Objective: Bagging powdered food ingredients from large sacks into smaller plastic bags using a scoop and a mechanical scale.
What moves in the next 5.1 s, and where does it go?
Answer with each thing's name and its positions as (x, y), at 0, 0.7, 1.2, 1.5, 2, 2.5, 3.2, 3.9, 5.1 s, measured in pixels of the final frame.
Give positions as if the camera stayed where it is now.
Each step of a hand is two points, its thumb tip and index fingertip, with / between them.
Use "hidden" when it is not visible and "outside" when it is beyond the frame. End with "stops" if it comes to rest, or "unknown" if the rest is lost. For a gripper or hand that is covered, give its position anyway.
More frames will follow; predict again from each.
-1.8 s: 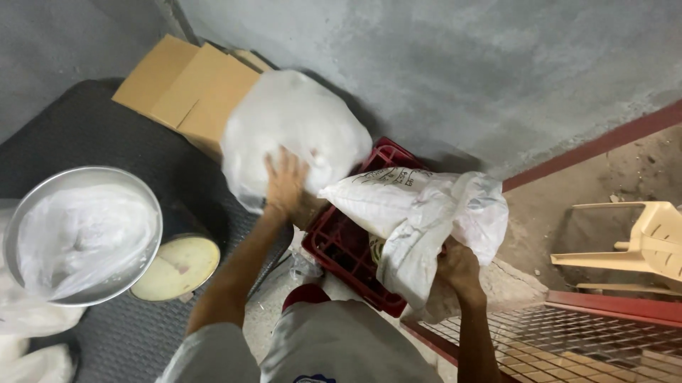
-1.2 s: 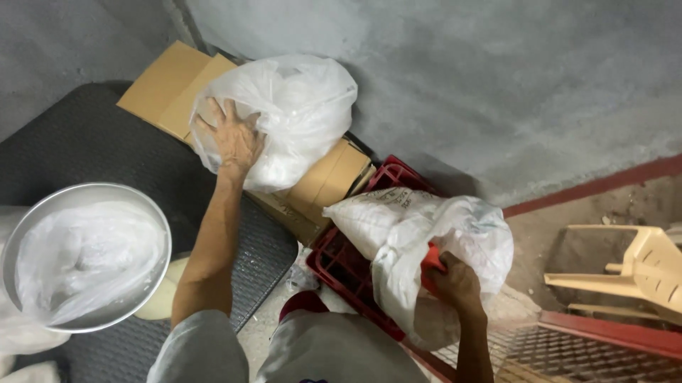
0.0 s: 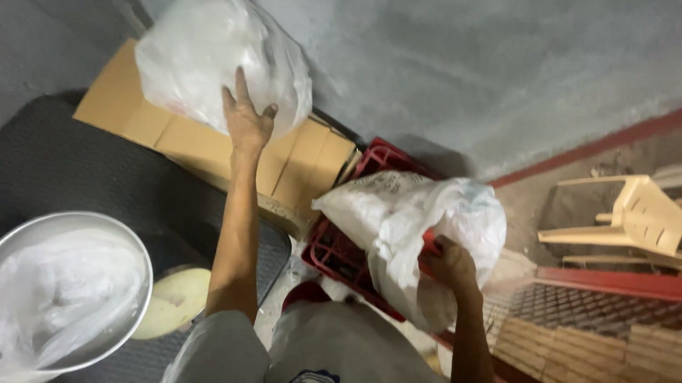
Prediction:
white woven sack: (421, 232) (431, 228) (429, 216) (442, 209) (461, 193) (433, 203) (450, 235) (482, 250) (470, 242)
red plastic scoop: (430, 243) (414, 236) hidden hidden hidden (397, 199) (434, 237) (441, 207) hidden
left hand: (275, 110)/(237, 76) (328, 212)/(322, 192) (325, 199)/(322, 191) (357, 177)/(356, 177) (358, 155)/(358, 153) (339, 159)/(337, 164) (391, 233)/(382, 195) (385, 238)/(381, 210) (401, 234)/(383, 205)
right hand: (423, 256)/(433, 245) (404, 273)/(401, 261) (411, 254)/(405, 249) (447, 247)/(441, 254) (471, 228)/(464, 218) (369, 218)/(377, 218) (442, 248)/(453, 235) (448, 218)/(445, 210) (392, 220)/(393, 206)

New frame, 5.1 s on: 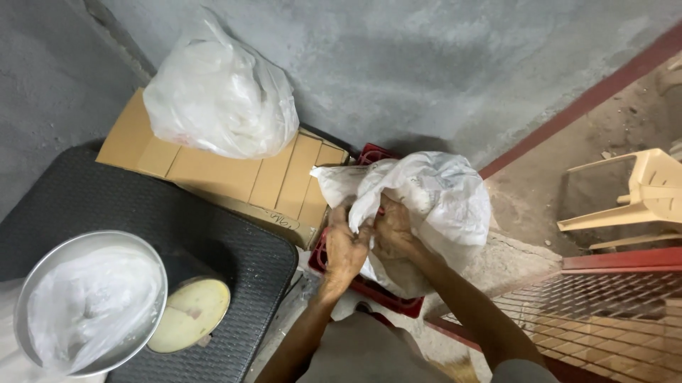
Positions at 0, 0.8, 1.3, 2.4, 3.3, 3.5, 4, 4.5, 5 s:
white woven sack: (416, 213) (400, 207) (378, 224) (309, 281) stops
red plastic scoop: hidden (409, 206) (417, 199) (251, 231) (97, 285) (88, 284) (71, 290) (96, 282) (96, 275)
small thin plastic bag: (93, 304) (93, 304) (93, 304) (143, 261) (127, 245) (133, 251) (134, 249) (138, 252) (140, 247)
left hand: (370, 220)/(351, 196) (329, 171)/(328, 149) (324, 184)/(310, 173) (46, 325)/(15, 322) (36, 303)/(33, 302) (33, 300)/(35, 299) (39, 294)/(43, 292) (47, 300)/(48, 294) (54, 301)/(47, 292)
right hand: (370, 212)/(371, 200) (431, 221)/(437, 216) (441, 214)/(448, 209) (286, 242)/(287, 230) (122, 278)/(106, 260) (111, 267)/(90, 259) (76, 268)/(65, 268) (95, 269)/(100, 267) (100, 270)/(101, 271)

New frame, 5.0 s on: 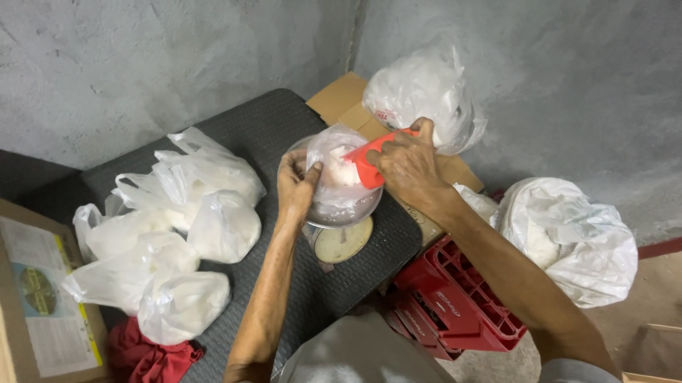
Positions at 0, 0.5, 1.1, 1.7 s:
left hand: (317, 164)/(311, 156) (344, 183)/(350, 167) (334, 195)/(336, 194) (327, 184)/(327, 175)
right hand: (380, 157)/(376, 159) (401, 156)/(380, 151) (410, 157)/(389, 146) (400, 159)/(387, 147)

